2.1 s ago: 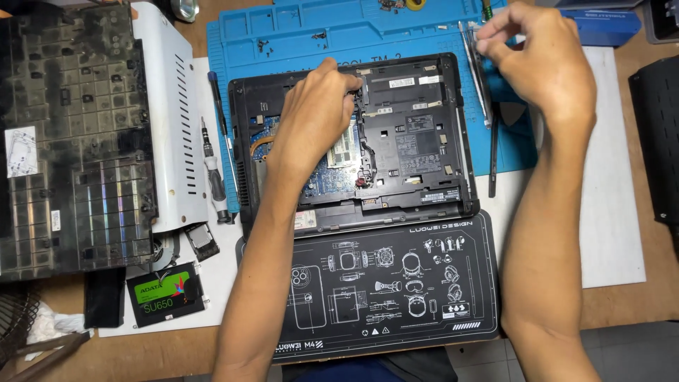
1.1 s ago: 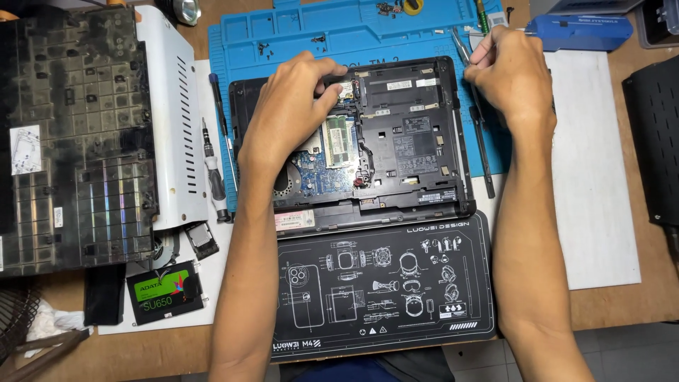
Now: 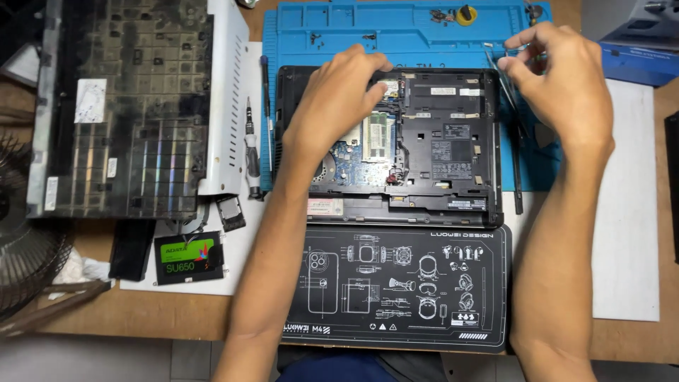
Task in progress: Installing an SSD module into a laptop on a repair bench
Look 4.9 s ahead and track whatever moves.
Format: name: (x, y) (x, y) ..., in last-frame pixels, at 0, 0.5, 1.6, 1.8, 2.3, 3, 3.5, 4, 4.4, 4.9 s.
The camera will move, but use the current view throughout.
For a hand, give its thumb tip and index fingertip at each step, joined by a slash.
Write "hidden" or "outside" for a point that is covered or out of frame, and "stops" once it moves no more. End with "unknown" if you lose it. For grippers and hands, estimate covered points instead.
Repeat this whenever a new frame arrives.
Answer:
ADATA SU650 SSD with green label: (189, 258) (189, 258) (217, 293) (268, 243) (460, 111) (451, 89) stops
thin metal tweezers: (504, 85) (511, 134) (511, 134) (511, 134) hidden hidden hidden hidden hidden hidden
left hand: (382, 89)/(389, 66) (314, 217)/(311, 211) (180, 310)/(161, 283) (242, 265)/(222, 222) (437, 127)/(421, 63) (424, 79)/(421, 51) (418, 87)/(426, 56) (411, 81)/(410, 65) (405, 76)/(411, 65) (409, 71)/(412, 66)
right hand: (506, 61)/(508, 49) (326, 217)/(320, 210) (256, 314)/(226, 252) (312, 276)/(286, 208) (509, 115)/(506, 96) (488, 90)/(490, 72) (491, 90)/(490, 74) (493, 87)/(479, 71) (492, 88)/(481, 70) (494, 85)/(487, 68)

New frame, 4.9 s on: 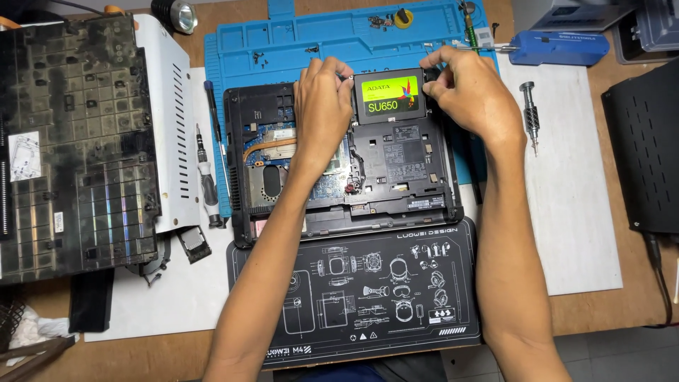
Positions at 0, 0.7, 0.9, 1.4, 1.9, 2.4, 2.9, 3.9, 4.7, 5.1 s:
left hand: (348, 82)/(349, 77) (352, 83)/(352, 81) (354, 81)/(353, 77) (359, 89)/(356, 78) (364, 99)/(359, 78) (339, 73)/(334, 61) (340, 83)/(327, 71) (272, 82)/(238, 73) (272, 81)/(237, 70) (271, 90)/(240, 78)
right hand: (430, 87)/(423, 71) (433, 89)/(423, 74) (432, 90)/(422, 74) (438, 85)/(422, 75) (423, 93)/(440, 85) (431, 93)/(434, 103) (427, 92)/(434, 107) (417, 95)/(423, 98) (413, 94)/(424, 106) (408, 95)/(413, 108)

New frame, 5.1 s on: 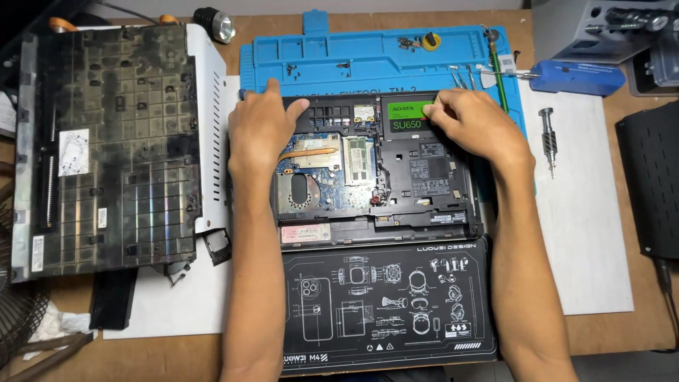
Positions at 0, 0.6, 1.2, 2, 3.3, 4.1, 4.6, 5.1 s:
silver and black precision screwdriver: (548, 138) (548, 138) (548, 138) (548, 138) (548, 138) (554, 135) (533, 106) (463, 77)
left hand: (302, 102)/(272, 88) (309, 106)/(277, 91) (338, 115)/(313, 100) (352, 115)/(341, 92) (383, 138)/(375, 105) (365, 129)/(367, 109) (364, 130)/(366, 109) (306, 109)/(304, 87)
right hand: (436, 114)/(439, 126) (524, 97)/(507, 103) (535, 103)/(526, 102) (432, 118)/(434, 114) (513, 114)/(507, 112) (540, 134)/(550, 133) (521, 109)/(533, 102) (453, 83)/(453, 78)

